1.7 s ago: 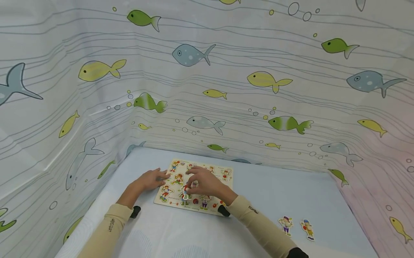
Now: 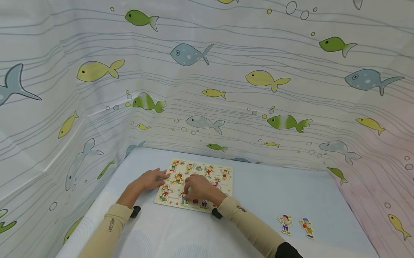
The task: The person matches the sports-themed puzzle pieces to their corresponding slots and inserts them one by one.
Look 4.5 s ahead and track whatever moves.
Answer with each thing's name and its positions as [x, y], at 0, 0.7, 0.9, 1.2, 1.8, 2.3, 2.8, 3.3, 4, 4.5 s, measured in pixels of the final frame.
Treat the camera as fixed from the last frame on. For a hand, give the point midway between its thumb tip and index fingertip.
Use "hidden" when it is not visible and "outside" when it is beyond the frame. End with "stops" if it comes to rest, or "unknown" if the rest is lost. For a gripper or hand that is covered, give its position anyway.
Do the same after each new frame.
right hand: [180, 198] [191, 199] [197, 200] [208, 200] [225, 204] [241, 207] [255, 210] [267, 212] [278, 219] [281, 224]

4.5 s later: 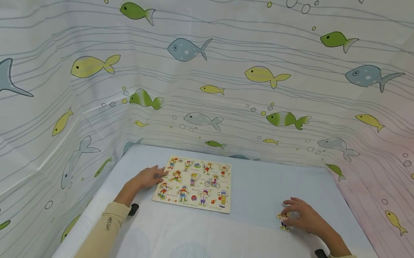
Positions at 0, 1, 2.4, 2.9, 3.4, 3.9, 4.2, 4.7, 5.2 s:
puzzle piece of baseball player in purple: [284, 221] [283, 221] [258, 208] [244, 203] [237, 201] [224, 200] [217, 199] [208, 198] [203, 198]
right hand: [279, 221] [280, 222] [255, 209] [241, 204] [233, 203] [221, 200] [213, 200] [204, 199] [199, 199]

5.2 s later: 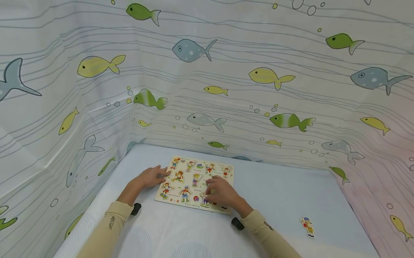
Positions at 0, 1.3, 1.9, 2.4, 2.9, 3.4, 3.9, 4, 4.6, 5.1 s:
right hand: [201, 200] [216, 200] [232, 204] [242, 207] [256, 207] [268, 210] [282, 212] [285, 214] [300, 220] [304, 225]

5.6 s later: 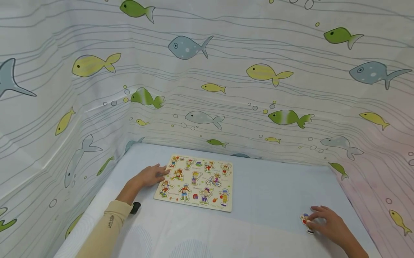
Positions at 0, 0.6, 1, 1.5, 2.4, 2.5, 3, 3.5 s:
puzzle piece of child in yellow with blue cap: [307, 222] [296, 218] [284, 212] [270, 207] [239, 199] [236, 199] [225, 198] [223, 198]
right hand: [305, 225] [294, 219] [281, 213] [267, 207] [237, 200] [234, 200] [224, 200] [220, 199]

